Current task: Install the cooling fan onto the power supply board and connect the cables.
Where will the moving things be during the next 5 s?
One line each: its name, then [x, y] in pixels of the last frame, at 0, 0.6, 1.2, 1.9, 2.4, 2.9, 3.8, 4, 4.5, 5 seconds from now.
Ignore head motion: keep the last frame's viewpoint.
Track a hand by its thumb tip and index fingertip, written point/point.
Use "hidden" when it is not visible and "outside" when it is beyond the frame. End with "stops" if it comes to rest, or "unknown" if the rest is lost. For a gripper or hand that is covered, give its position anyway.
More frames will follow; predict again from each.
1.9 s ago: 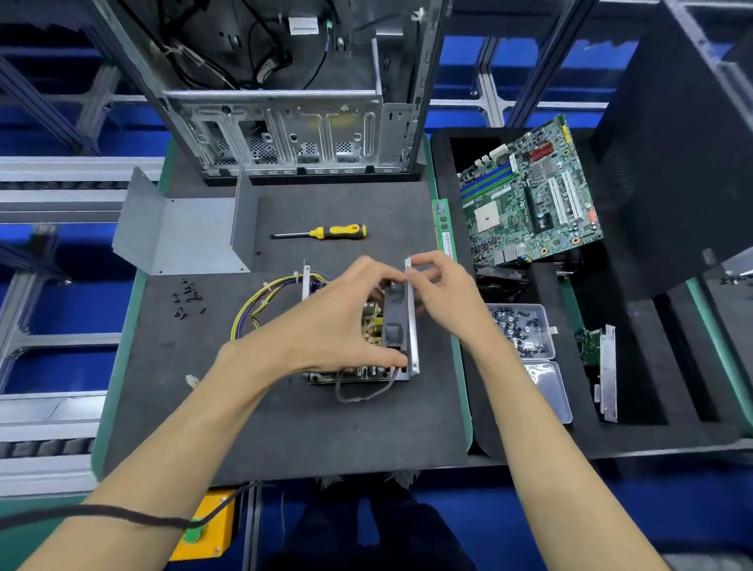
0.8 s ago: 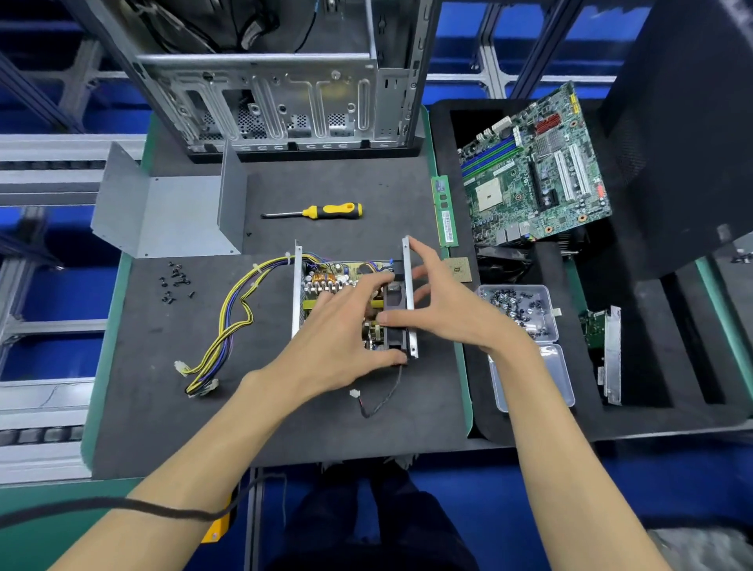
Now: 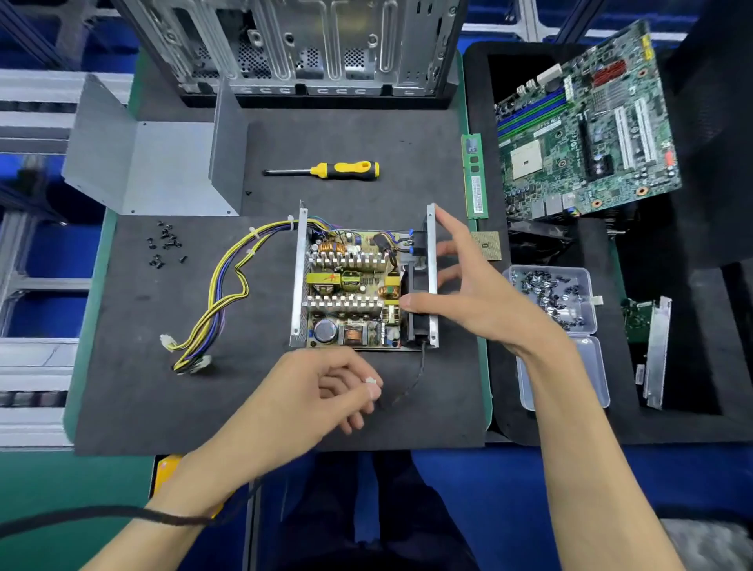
left hand: [370, 389]/[377, 394] [339, 355]/[350, 352] [338, 268]/[344, 265] [341, 288]/[342, 285] [344, 287]/[346, 286] [343, 287]/[341, 288] [345, 294]/[339, 303] [346, 288]/[341, 295] [374, 294]/[360, 293] [362, 288]/[355, 289]
right hand: [401, 300]/[431, 204] [400, 297]/[432, 208] [403, 290]/[430, 224] [407, 288]/[441, 224] [405, 300]/[431, 233] [405, 290]/[428, 227] [404, 296]/[426, 228] [404, 295]/[426, 226] [414, 257]/[436, 214] [402, 211]/[381, 207]

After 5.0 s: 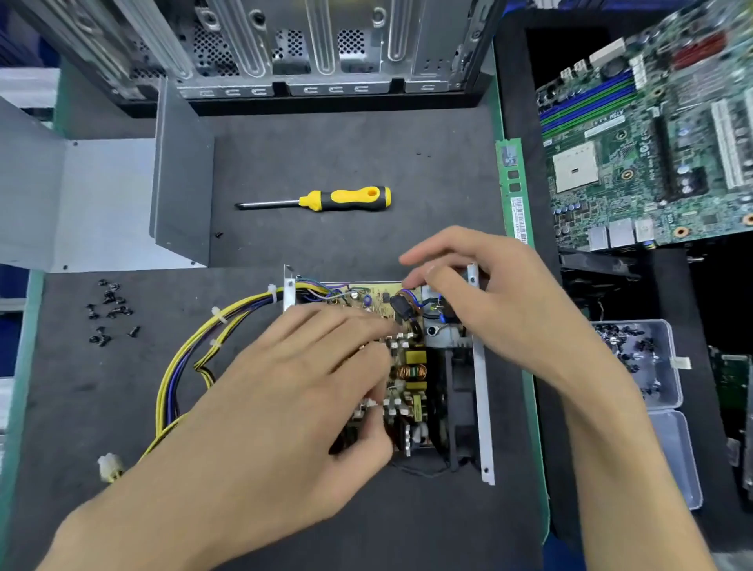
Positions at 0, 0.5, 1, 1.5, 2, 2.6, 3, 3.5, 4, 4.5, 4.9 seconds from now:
black cooling fan: [456, 404] [456, 404] [456, 404] [456, 404] [456, 404] [456, 415] [458, 420] [462, 421] [448, 384] [441, 422] [440, 418]
open power supply unit: [386, 374] [386, 374] [386, 374] [386, 374] [386, 374] [383, 378] [381, 380] [384, 394] [372, 365] [368, 393] [365, 392]
left hand: [382, 411]/[371, 411] [337, 392]/[320, 390] [337, 397]/[317, 397] [331, 410]/[314, 415] [339, 402]/[326, 397] [327, 417]/[317, 408] [337, 443]/[334, 466] [463, 468]/[452, 389] [469, 475]/[444, 323] [444, 515]/[453, 360] [452, 517]/[457, 387]
right hand: [429, 267]/[400, 264] [439, 250]/[406, 257] [445, 247]/[437, 263] [447, 251]/[424, 268] [444, 252]/[422, 265] [430, 400]/[483, 274] [474, 407]/[472, 341] [527, 400]/[485, 341] [522, 402]/[474, 353] [470, 437]/[478, 351] [463, 394]/[477, 339]

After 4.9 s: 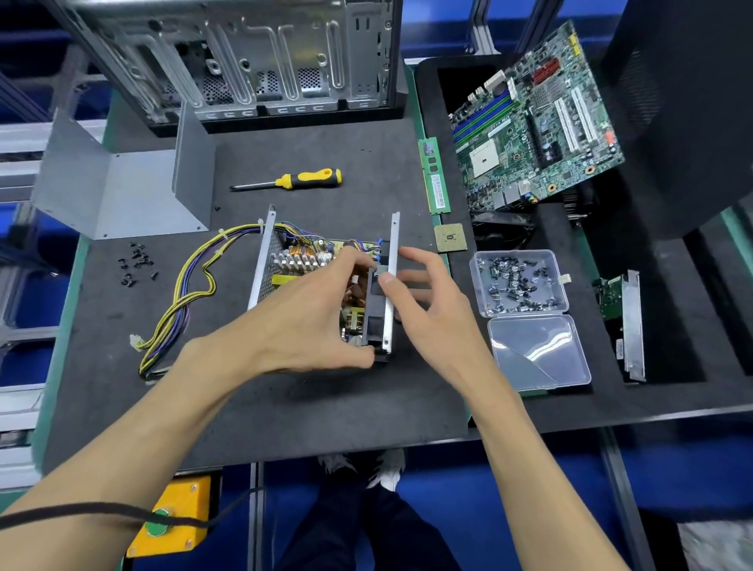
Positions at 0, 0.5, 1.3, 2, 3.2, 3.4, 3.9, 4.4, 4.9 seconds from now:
black cooling fan: [375, 311] [377, 305] [375, 306] [339, 271] [402, 224] [406, 217] [399, 188] [395, 171] [397, 170]
left hand: [375, 352]/[376, 269] [374, 334]/[389, 264] [373, 349]/[378, 270] [312, 280]/[339, 218] [320, 174]/[330, 120] [314, 182]/[329, 167] [297, 199]/[300, 189] [301, 188]/[300, 174] [315, 201]/[314, 197]
right hand: [382, 277]/[394, 248] [385, 263]/[389, 241] [383, 256]/[387, 241] [394, 249]/[383, 224] [401, 248]/[387, 158] [407, 234]/[382, 157] [403, 184]/[364, 160] [401, 164]/[368, 142] [401, 153]/[387, 150]

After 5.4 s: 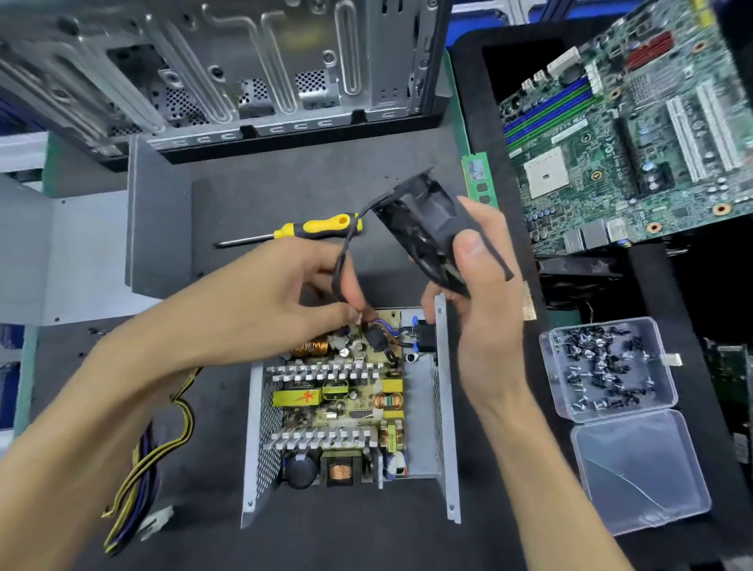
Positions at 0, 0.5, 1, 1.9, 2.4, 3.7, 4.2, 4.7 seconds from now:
black cooling fan: [433, 233] [436, 238] [459, 225] [473, 270] [484, 284] [475, 292] [484, 301] [448, 321]
left hand: [358, 314]/[364, 320] [358, 330]/[368, 327] [381, 299]/[383, 287] [385, 314]/[407, 299] [394, 313]/[404, 282] unknown
right hand: [456, 229]/[436, 206] [452, 240]/[444, 221] [485, 227]/[461, 216] [478, 279]/[469, 252] [490, 294]/[485, 266] [485, 311]/[487, 272] [491, 320]/[493, 284] [438, 374]/[488, 295]

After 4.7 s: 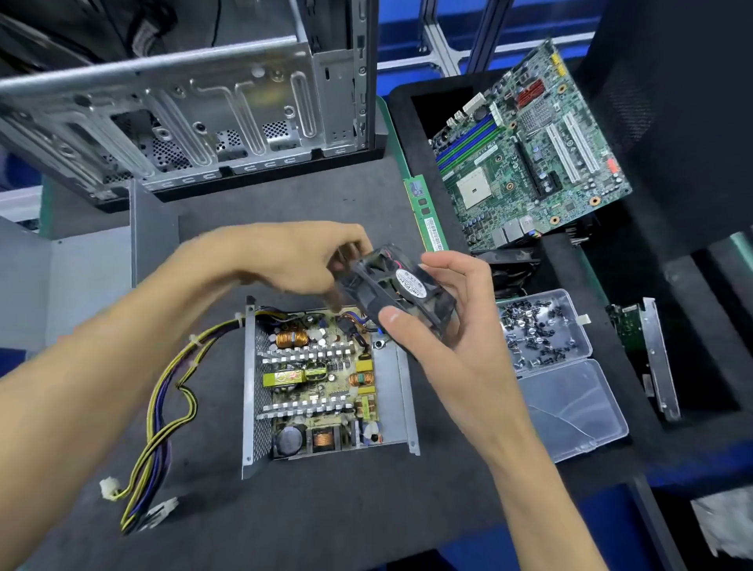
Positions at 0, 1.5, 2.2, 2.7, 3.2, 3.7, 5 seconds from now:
black cooling fan: [398, 294] [384, 388] [389, 386] [392, 393] stops
yellow and black screwdriver: hidden hidden hidden [251, 254] [286, 249] [256, 206] [411, 394]
small black screw: hidden hidden hidden hidden [118, 388] [89, 315] [305, 364]
left hand: [344, 306]/[369, 268] [371, 451]/[365, 332] [347, 414]/[364, 328] [98, 391]/[104, 378] [124, 386]/[114, 386] [71, 300]/[69, 286] [289, 365]/[306, 354]
right hand: [385, 315]/[418, 263] [431, 336]/[398, 317] [378, 337]/[390, 312] [269, 252]/[257, 251] [264, 249]/[255, 244] [223, 210]/[205, 206] [395, 424]/[376, 411]

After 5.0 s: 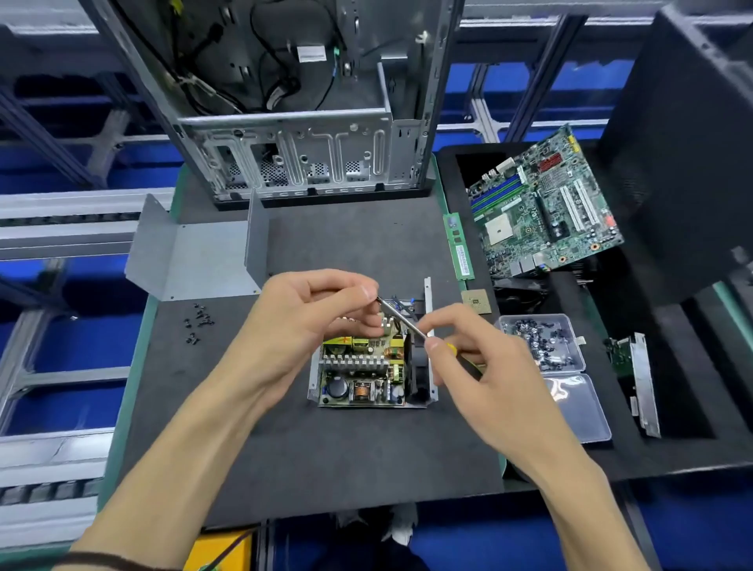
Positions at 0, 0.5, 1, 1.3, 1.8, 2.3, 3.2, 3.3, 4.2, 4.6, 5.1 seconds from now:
black cooling fan: [419, 367] [417, 352] [382, 344] [390, 344] [376, 353] [378, 352] [371, 352] stops
open power supply unit: [372, 351] [372, 349] [359, 335] [377, 336] [365, 341] [367, 341] [362, 340] stops
yellow and black screwdriver: [437, 345] [500, 354] [494, 363] [479, 331] [437, 316] [420, 312] [412, 311] [410, 310] [406, 308] [406, 306] [401, 298]
small black screw: [378, 299] [472, 288] [467, 280] [446, 249] [384, 237] [378, 233] [368, 230] [364, 227] [358, 229] [358, 227] [325, 237]
left hand: [371, 295]/[376, 297] [459, 375]/[395, 348] [406, 358]/[398, 361] [376, 355]/[377, 362] [360, 368]/[367, 342] [367, 366]/[365, 340] [363, 355]/[354, 330] stops
right hand: [429, 341]/[417, 336] [500, 349]/[483, 343] [497, 346]/[479, 338] [477, 317]/[463, 315] [431, 335]/[431, 311] [416, 331]/[412, 305] [409, 331]/[404, 305] [408, 330]/[408, 309] [406, 326]/[409, 311] [405, 326]/[407, 309] [406, 314]/[393, 292]

